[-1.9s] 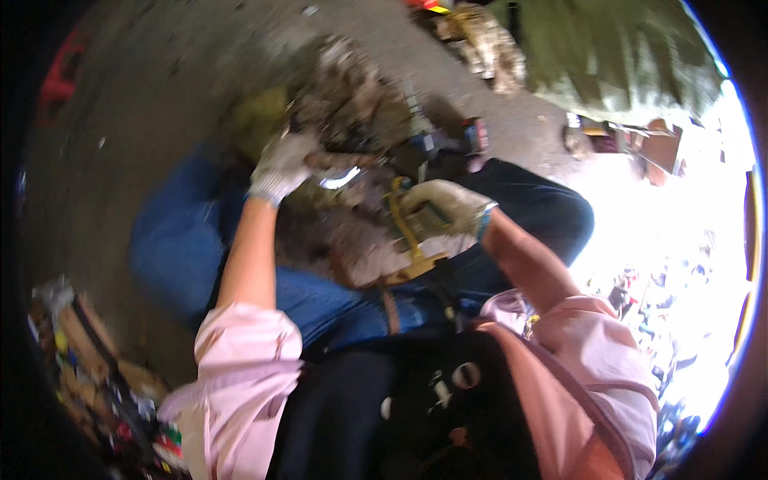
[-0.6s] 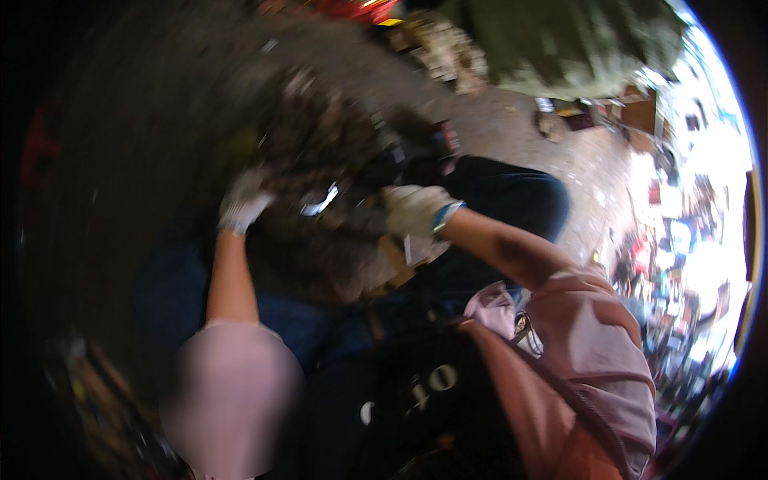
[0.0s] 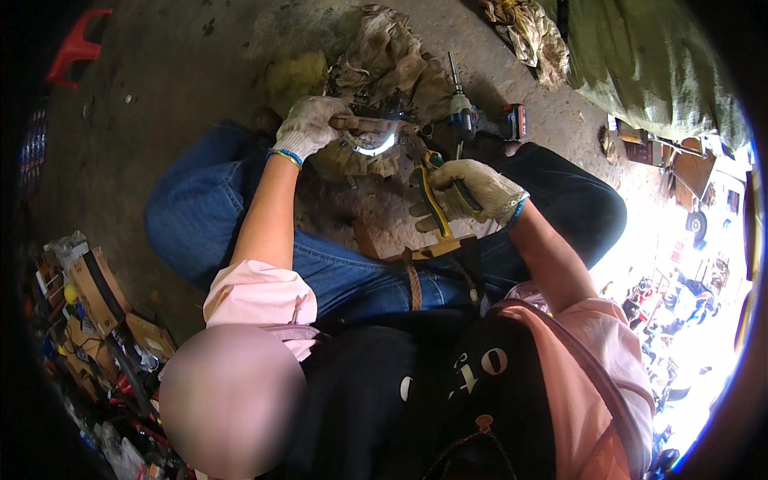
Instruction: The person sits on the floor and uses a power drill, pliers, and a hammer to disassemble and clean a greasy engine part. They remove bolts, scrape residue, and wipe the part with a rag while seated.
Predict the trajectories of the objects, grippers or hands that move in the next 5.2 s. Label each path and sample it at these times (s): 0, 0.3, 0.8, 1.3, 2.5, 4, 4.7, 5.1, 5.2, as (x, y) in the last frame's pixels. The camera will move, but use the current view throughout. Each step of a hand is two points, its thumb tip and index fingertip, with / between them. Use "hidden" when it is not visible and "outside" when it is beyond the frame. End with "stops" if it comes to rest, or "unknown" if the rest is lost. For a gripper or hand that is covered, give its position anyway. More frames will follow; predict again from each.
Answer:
greasy metal engine cover: (370, 125) (371, 125) (371, 145) (363, 133) (334, 84) (370, 113) (390, 136) (405, 128) (405, 126)
yellow and green pliers: (438, 180) (436, 177) (430, 193) (436, 176) (456, 197) (437, 186) (448, 178) (463, 174) (464, 173)
left hand: (340, 131)/(347, 116) (338, 130)/(347, 115) (339, 137)/(354, 127) (334, 133)/(347, 116) (317, 92)/(302, 86) (345, 133)/(341, 107) (359, 139)/(364, 131) (373, 135)/(370, 133) (371, 136)/(371, 134)
right hand: (437, 176)/(429, 185) (435, 167)/(423, 176) (430, 210)/(442, 196) (452, 193)/(454, 158) (446, 188)/(444, 197) (437, 215)/(428, 195) (450, 198)/(442, 194) (464, 163)/(440, 163) (464, 160)/(443, 163)

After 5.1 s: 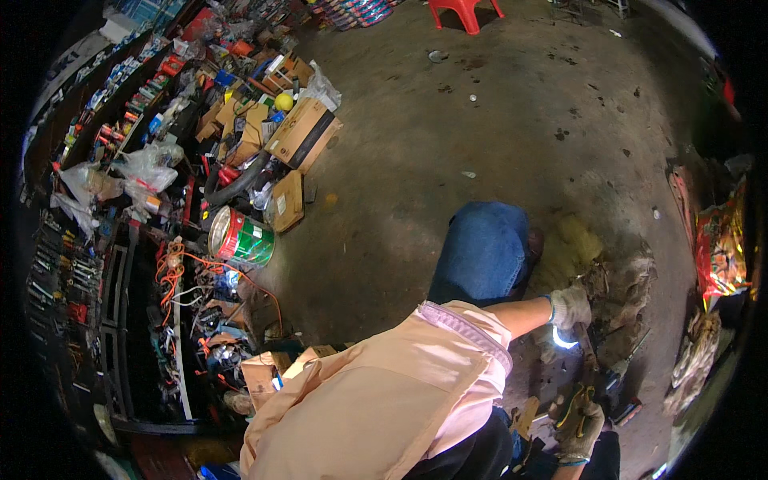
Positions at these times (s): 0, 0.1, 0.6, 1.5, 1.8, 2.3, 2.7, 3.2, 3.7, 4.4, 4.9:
greasy metal engine cover: (586, 346) (586, 345) (573, 348) (594, 338) (594, 336) (590, 342) (577, 362) (587, 336) (581, 324) (574, 316) (561, 311)
yellow and green pliers: (580, 406) (581, 406) (566, 405) (596, 394) (596, 393) (591, 399) (577, 405) (590, 395) (589, 387) (578, 380) (565, 383)
left hand: (569, 328)/(569, 326) (567, 327)/(568, 326) (566, 329)/(570, 328) (575, 328)/(580, 324) (574, 333)/(581, 323) (569, 332)/(575, 329) (569, 338)/(572, 340) (566, 329)/(565, 322) (568, 324)/(575, 304) (553, 302)/(564, 294) (546, 297)/(556, 292)
right hand: (588, 400)/(578, 387) (590, 399)/(579, 389) (549, 419)/(557, 411) (597, 400)/(590, 387) (605, 391)/(596, 379) (595, 398)/(582, 391) (567, 424)/(587, 404) (595, 398)/(587, 394) (593, 388)/(581, 371) (590, 369)/(585, 369) (560, 375)/(555, 375)

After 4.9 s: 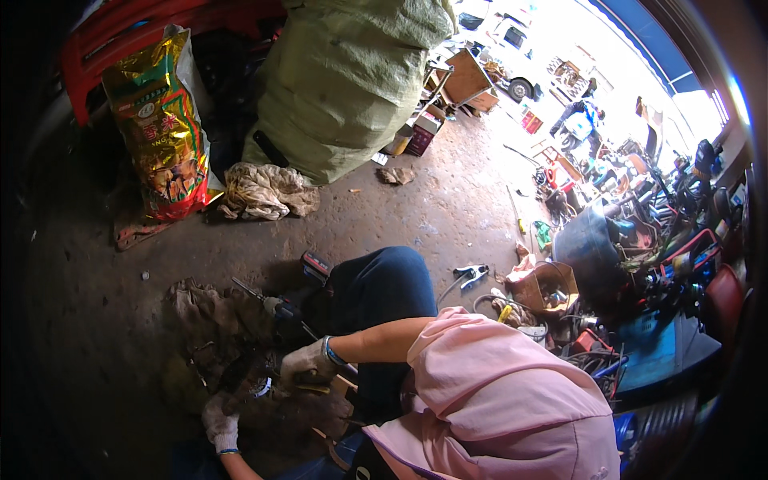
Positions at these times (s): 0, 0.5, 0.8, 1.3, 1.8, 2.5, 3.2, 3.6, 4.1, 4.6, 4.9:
greasy metal engine cover: (242, 386) (264, 384) (265, 384) (266, 384) (266, 384) (266, 384) (266, 384) (266, 384) (267, 384) (266, 385) (249, 383)
yellow and green pliers: (294, 379) (299, 364) (300, 364) (300, 364) (300, 365) hidden hidden hidden hidden (301, 366) (302, 369)
left hand: (236, 406)/(228, 397) (246, 402)/(243, 394) (246, 402)/(244, 394) (247, 405)/(245, 395) (247, 402)/(245, 393) (246, 405)/(243, 392) (247, 405)/(244, 391) (246, 407)/(244, 391) (247, 405)/(244, 391) (245, 402)/(244, 393) (235, 402)/(232, 385)
right hand: (288, 390)/(290, 393) (319, 382)/(323, 382) (320, 384)/(321, 381) (329, 379)/(326, 382) (323, 388)/(324, 385) unknown

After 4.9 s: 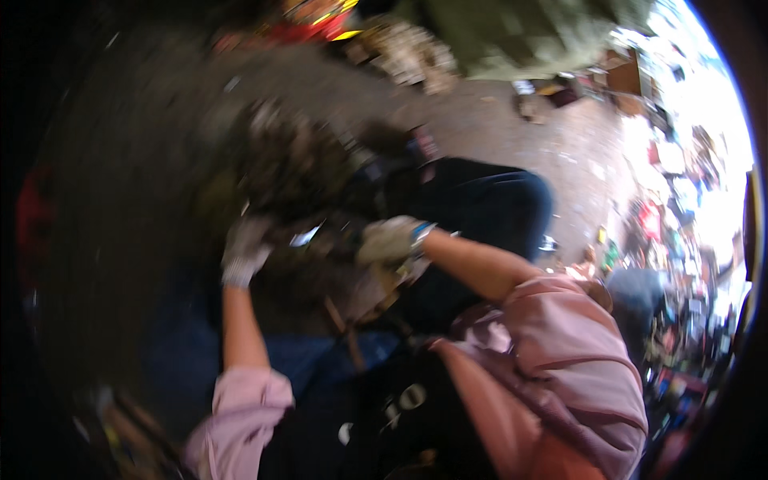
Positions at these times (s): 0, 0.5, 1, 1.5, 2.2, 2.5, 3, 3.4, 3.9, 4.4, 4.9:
greasy metal engine cover: (292, 228) (291, 212) (286, 212) (269, 219) (268, 219) (267, 220) (309, 215) (299, 199) (281, 193) (276, 206) (268, 212)
yellow and green pliers: (358, 240) (348, 232) (339, 234) (331, 246) (330, 251) (329, 246) (373, 218) (352, 198) (394, 167) (381, 223) (365, 236)
left hand: (265, 242)/(271, 223) (278, 232)/(270, 220) (271, 231)/(265, 221) (259, 242)/(253, 226) (258, 245)/(250, 227) (254, 246)/(247, 226) (283, 218)/(281, 210) (272, 213)/(281, 195) (262, 215)/(255, 198) (249, 227)/(246, 190) (234, 226)/(227, 204)
right hand: (371, 261)/(362, 263) (346, 229)/(337, 237) (337, 227)/(324, 236) (318, 229)/(319, 233) (313, 230)/(310, 240) (320, 262)/(319, 265) (389, 226)/(391, 211) (378, 199)/(376, 182) (416, 193)/(424, 187) (370, 230)/(376, 237) (381, 268)/(368, 261)

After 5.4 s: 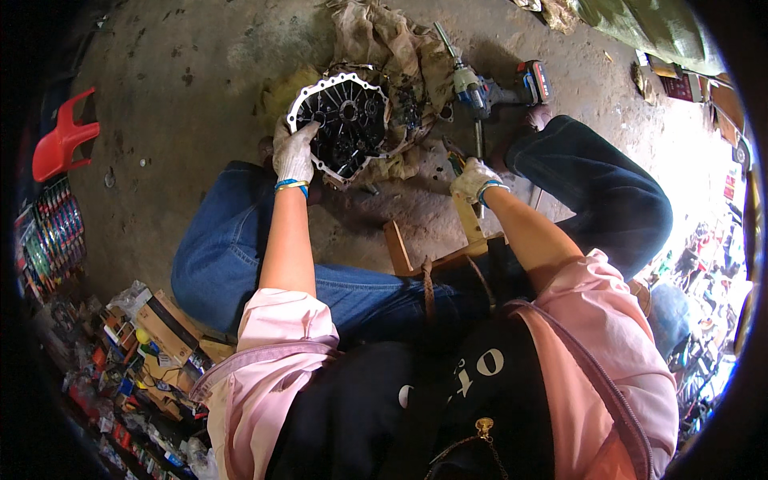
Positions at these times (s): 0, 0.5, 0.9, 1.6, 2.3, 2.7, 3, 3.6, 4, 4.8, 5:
greasy metal engine cover: (340, 125) (350, 118) (365, 112) (366, 116) (371, 116) (406, 143) (413, 143) (425, 146) (420, 138) (427, 168) (431, 172)
yellow and green pliers: (458, 163) (444, 159) (414, 160) (416, 166) (430, 161) (472, 152) (469, 165) (482, 161) (485, 131) (496, 166) (492, 174)
left hand: (316, 124)/(303, 112) (333, 104)/(324, 89) (351, 90)/(335, 74) (363, 91)/(348, 81) (384, 105)/(352, 73) (431, 148)/(444, 123) (442, 174)/(432, 136) (390, 164)/(397, 165) (380, 152)/(383, 150) (369, 171)/(382, 166) (375, 175)/(388, 169)
right hand: (460, 190)/(464, 178) (451, 193)/(447, 186) (419, 188)/(426, 157) (427, 201)/(428, 185) (421, 182)/(429, 180) (466, 123)/(457, 129) (462, 139)/(456, 140) (471, 137)/(463, 138) (473, 133)/(466, 134) (484, 137)/(478, 144) (486, 130)/(477, 140)

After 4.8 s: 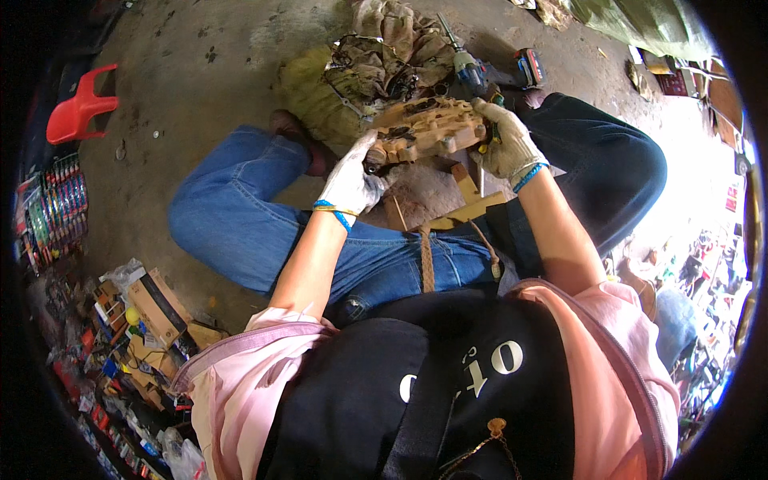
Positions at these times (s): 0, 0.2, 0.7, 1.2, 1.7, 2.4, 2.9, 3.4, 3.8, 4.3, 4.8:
greasy metal engine cover: (425, 130) (429, 133) (413, 100) (385, 83) (374, 111) (376, 111) (376, 114) (382, 113) stops
yellow and green pliers: (491, 126) (486, 131) (467, 85) (420, 56) (429, 74) (436, 100) stops
metal-handled hammer: (481, 178) (481, 178) (481, 178) (481, 178) (481, 178) (481, 178) (477, 132) (488, 113) (476, 123) (437, 102) (430, 115)
left hand: (370, 131)/(383, 131) (375, 137)/(388, 135) (388, 143)/(372, 139) (375, 127)/(345, 112) (358, 130)/(346, 127) (360, 126)/(345, 126) (365, 132)/(351, 136) (370, 135)/(375, 136) (392, 136)/(386, 129) (381, 125)/(382, 126) (379, 131)/(382, 132)
right hand: (479, 102)/(473, 109) (480, 92)/(472, 102) (466, 50)/(460, 63) (418, 25)/(415, 39) (417, 89)/(441, 88) (493, 89)/(498, 90) (470, 153)/(481, 149) (484, 141)/(487, 141) (474, 142)/(477, 141) (437, 121)/(457, 110) (427, 132)/(443, 122)

